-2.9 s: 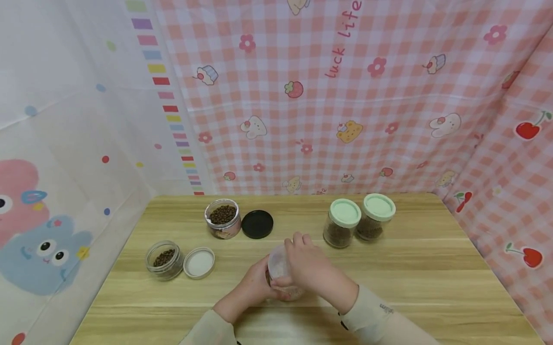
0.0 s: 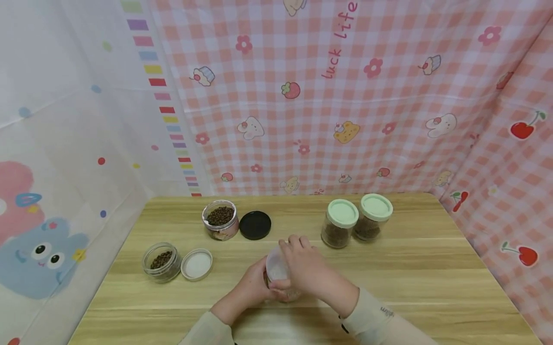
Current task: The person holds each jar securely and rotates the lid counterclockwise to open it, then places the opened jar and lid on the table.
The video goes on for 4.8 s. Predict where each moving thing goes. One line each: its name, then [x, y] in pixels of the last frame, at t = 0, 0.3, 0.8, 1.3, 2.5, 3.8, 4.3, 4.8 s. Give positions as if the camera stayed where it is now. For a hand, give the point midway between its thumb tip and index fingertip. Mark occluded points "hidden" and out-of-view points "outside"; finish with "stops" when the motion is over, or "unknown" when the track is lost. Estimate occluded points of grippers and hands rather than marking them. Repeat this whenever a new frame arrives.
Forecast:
clear plastic lid: [286, 266] [286, 267] [286, 266] [285, 264] [322, 262] [325, 281] stops
right hand: [273, 258] [269, 270] [270, 258] [272, 258] [314, 254] [325, 272] stops

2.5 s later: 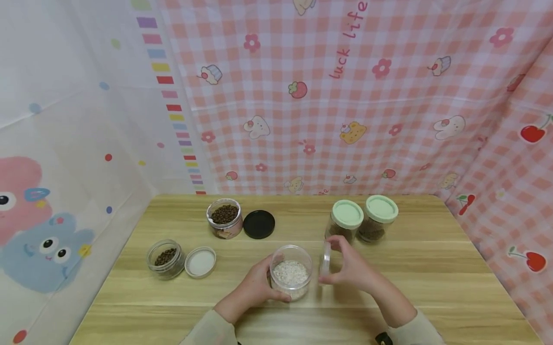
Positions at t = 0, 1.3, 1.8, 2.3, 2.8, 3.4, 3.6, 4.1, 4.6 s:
clear jar of white flakes: [291, 273] hidden [290, 273] [291, 273] [287, 270] [261, 262] [252, 258] [239, 251] [237, 248]
clear plastic lid: [327, 263] [329, 282] [328, 283] [328, 283] [324, 282] [297, 269] [288, 265] [276, 259] [274, 256]
right hand: [319, 255] [329, 273] [326, 276] [327, 277] [325, 276] [301, 265] [292, 261] [280, 257] [276, 255]

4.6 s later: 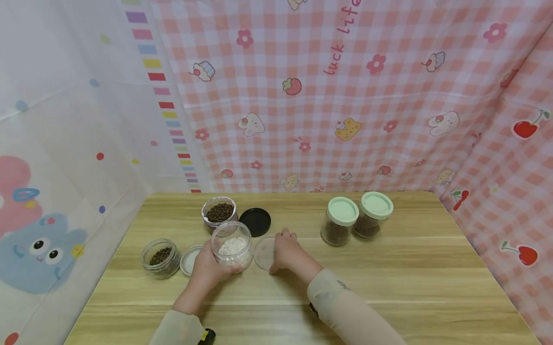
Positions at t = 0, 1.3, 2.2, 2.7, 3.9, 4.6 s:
left hand: [231, 249] [226, 238] [275, 235] [306, 234] [323, 218] [325, 218]
right hand: [272, 253] [281, 249] [347, 246] [353, 233] [345, 226] [344, 225]

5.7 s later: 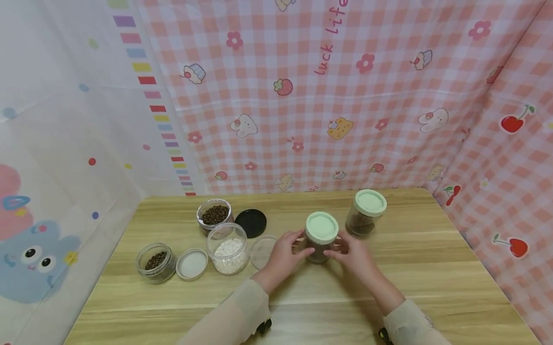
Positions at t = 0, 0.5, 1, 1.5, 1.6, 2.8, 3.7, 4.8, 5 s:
tall clear jar of dark beans: [320, 245] [314, 253] [306, 265] [296, 274] [295, 275] stops
mint green lid: [321, 227] [315, 236] [307, 247] [297, 258] [296, 259] stops
left hand: [308, 236] [303, 245] [295, 258] [285, 269] [285, 270] [294, 264] stops
right hand: [323, 238] [320, 246] [312, 258] [302, 268] [301, 269] [286, 258] [276, 267] [279, 255] [280, 257]

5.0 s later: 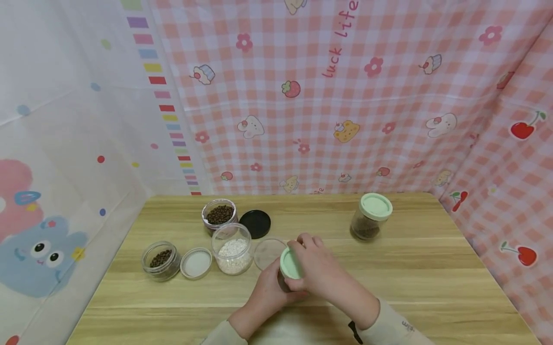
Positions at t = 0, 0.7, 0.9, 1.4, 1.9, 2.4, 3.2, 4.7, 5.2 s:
mint green lid: [297, 263] [297, 263] [296, 263] [296, 264] [297, 264] [297, 263] [297, 262] [313, 248] [330, 267]
right hand: [284, 259] [280, 259] [280, 259] [280, 261] [284, 263] [284, 257] [282, 258] [303, 243] [323, 260]

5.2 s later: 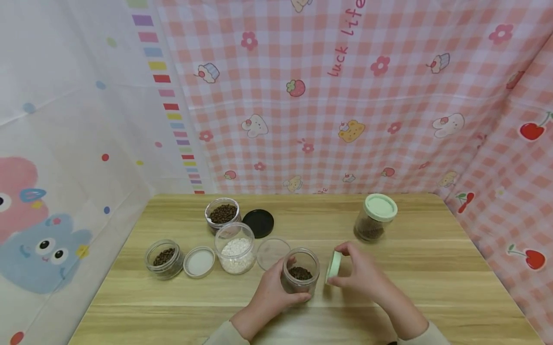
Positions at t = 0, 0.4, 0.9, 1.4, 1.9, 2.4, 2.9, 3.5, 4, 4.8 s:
tall clear jar of dark beans: [300, 272] [300, 272] [300, 272] [300, 273] [300, 273] [303, 271] [314, 262] [318, 246] [314, 235] [301, 218]
mint green lid: [334, 267] [328, 278] [331, 284] [330, 284] [330, 284] [334, 282] [342, 271] [344, 257] [337, 247] [324, 231]
right hand: [327, 260] [325, 270] [328, 278] [328, 280] [325, 282] [329, 278] [338, 268] [341, 253] [336, 247] [323, 231]

